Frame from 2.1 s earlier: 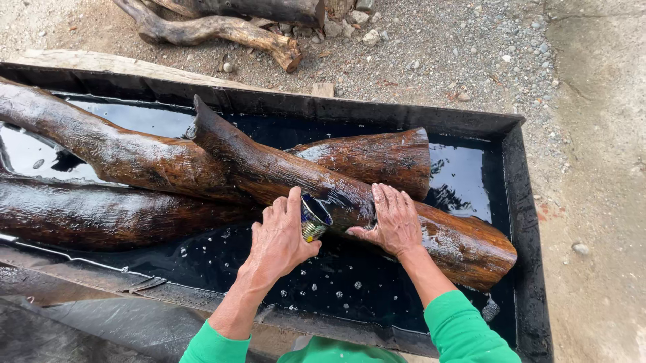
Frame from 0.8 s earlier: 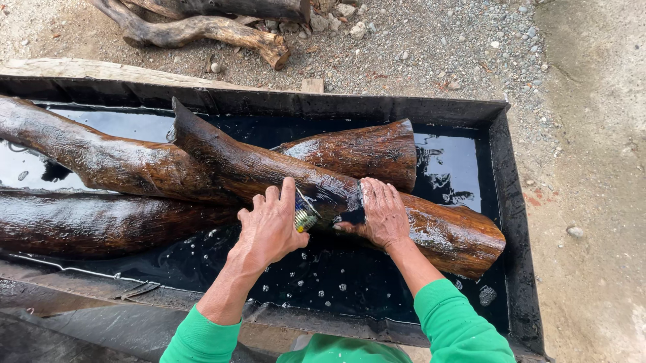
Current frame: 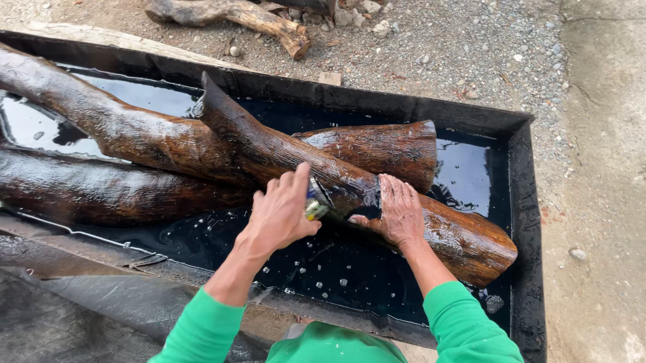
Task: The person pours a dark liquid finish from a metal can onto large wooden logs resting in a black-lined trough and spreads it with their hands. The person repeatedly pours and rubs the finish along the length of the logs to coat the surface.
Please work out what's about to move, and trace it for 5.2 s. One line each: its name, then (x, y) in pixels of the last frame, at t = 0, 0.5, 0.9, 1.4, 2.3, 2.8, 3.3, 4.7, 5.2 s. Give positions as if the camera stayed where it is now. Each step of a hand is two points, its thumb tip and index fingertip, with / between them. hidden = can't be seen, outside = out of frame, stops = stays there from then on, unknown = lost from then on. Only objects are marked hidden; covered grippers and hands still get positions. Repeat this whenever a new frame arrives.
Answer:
metal tin can: (315, 202) (278, 245) (275, 247) (279, 247) (270, 242) (213, 172) (235, 178) (252, 181) (252, 183)
left hand: (314, 231)/(301, 170) (281, 268)/(268, 220) (279, 273)/(272, 223) (279, 272)/(279, 222) (275, 267)/(254, 221) (222, 202)/(191, 151) (237, 207)/(218, 153) (253, 210)/(229, 156) (253, 212)/(231, 157)
right hand: (350, 219)/(383, 171) (348, 220)/(378, 173) (344, 220)/(373, 170) (339, 218)/(369, 169) (341, 217)/(369, 169) (277, 192)/(307, 137) (283, 192)/(309, 142) (289, 200)/(314, 148) (289, 204)/(310, 149)

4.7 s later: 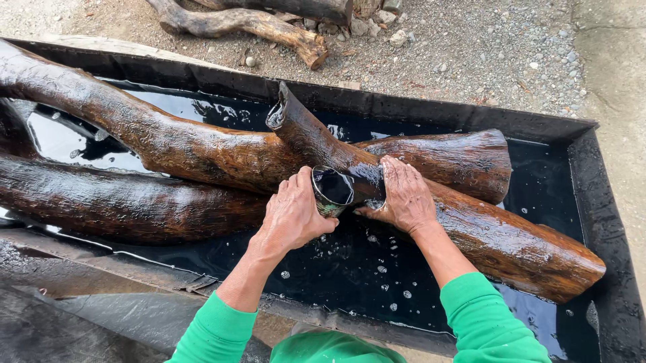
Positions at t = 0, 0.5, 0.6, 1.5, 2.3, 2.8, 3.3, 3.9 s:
left hand: (334, 224)/(304, 167) (333, 227)/(308, 168) (332, 226)/(308, 168) (333, 228)/(314, 170) (332, 229)/(317, 170) stops

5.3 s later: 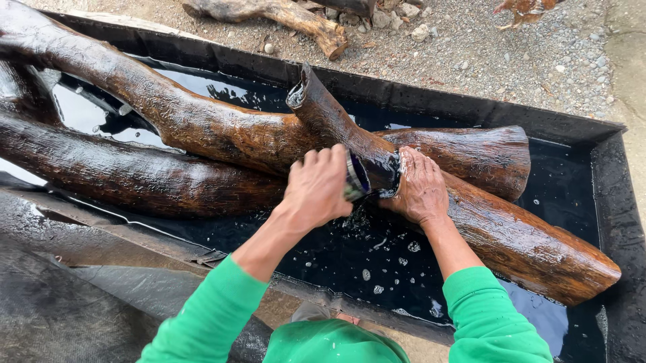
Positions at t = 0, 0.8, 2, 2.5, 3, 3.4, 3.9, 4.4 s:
metal tin can: (354, 177) (316, 240) (293, 192) (313, 172) (299, 171) (298, 176) (308, 173) (291, 171)
left hand: (343, 206)/(337, 152) (314, 252)/(314, 209) (294, 221)/(281, 174) (310, 202)/(297, 158) (297, 201)/(281, 158) (295, 205)/(282, 163) (303, 203)/(292, 159) (293, 192)/(277, 150)
right hand: (378, 203)/(404, 146) (369, 201)/(403, 147) (329, 190)/(364, 133) (349, 186)/(364, 133) (337, 194)/(363, 136) (345, 197)/(362, 140) (344, 199)/(361, 139) (332, 182)/(359, 132)

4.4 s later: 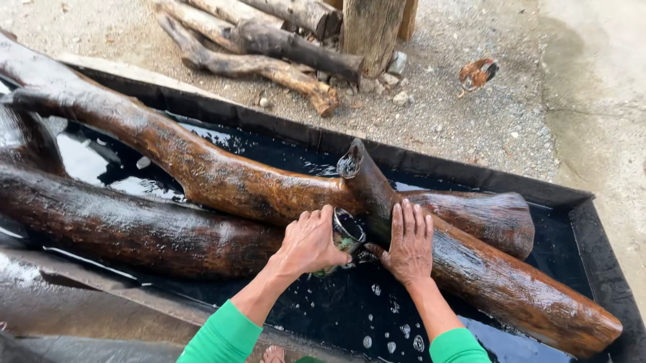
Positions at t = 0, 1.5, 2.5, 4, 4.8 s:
metal tin can: (342, 238) (337, 229) (341, 220) (312, 282) (336, 299)
left hand: (346, 258)/(326, 218) (354, 240)/(316, 196) (357, 230)/(329, 190) (327, 293)/(292, 254) (202, 276)/(194, 263)
right hand: (368, 246)/(398, 203) (375, 244)/(405, 205) (370, 242)/(401, 205) (333, 313)/(353, 269) (331, 327)/(350, 275)

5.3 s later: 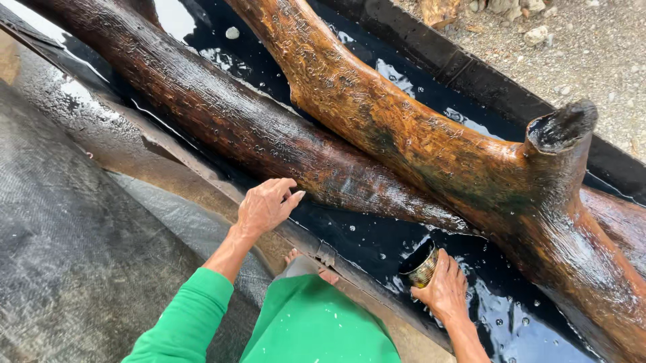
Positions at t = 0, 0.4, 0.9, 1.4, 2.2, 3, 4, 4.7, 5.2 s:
metal tin can: (422, 265) (429, 258) (410, 223) (399, 208) (398, 207) (425, 252) (386, 155) (419, 132) (431, 264)
left hand: (303, 192)/(294, 182) (300, 187)/(292, 176) (335, 171)/(323, 130) (318, 195)/(325, 128) (324, 197)/(325, 128) stops
right hand: (413, 291)/(442, 246) (409, 281)/(449, 241) (392, 248)/(435, 206) (382, 233)/(425, 190) (385, 235)/(426, 190) (410, 275)/(452, 236) (374, 190)/(414, 127) (409, 175)/(438, 104) (420, 290)/(453, 243)

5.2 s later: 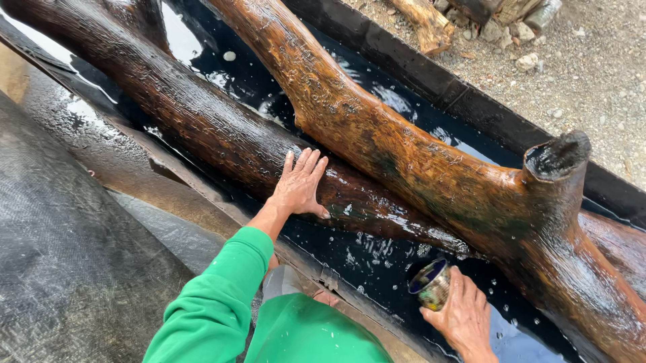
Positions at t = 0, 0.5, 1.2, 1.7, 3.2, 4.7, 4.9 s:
metal tin can: (432, 285) (425, 281) (447, 215) (452, 207) (456, 263) (511, 263) (491, 278)
right hand: (422, 312)/(454, 265) (414, 304)/(442, 258) (424, 242)/(483, 197) (425, 230)/(490, 188) (429, 271)/(471, 247) (509, 259)/(521, 242) (476, 286)/(520, 258)

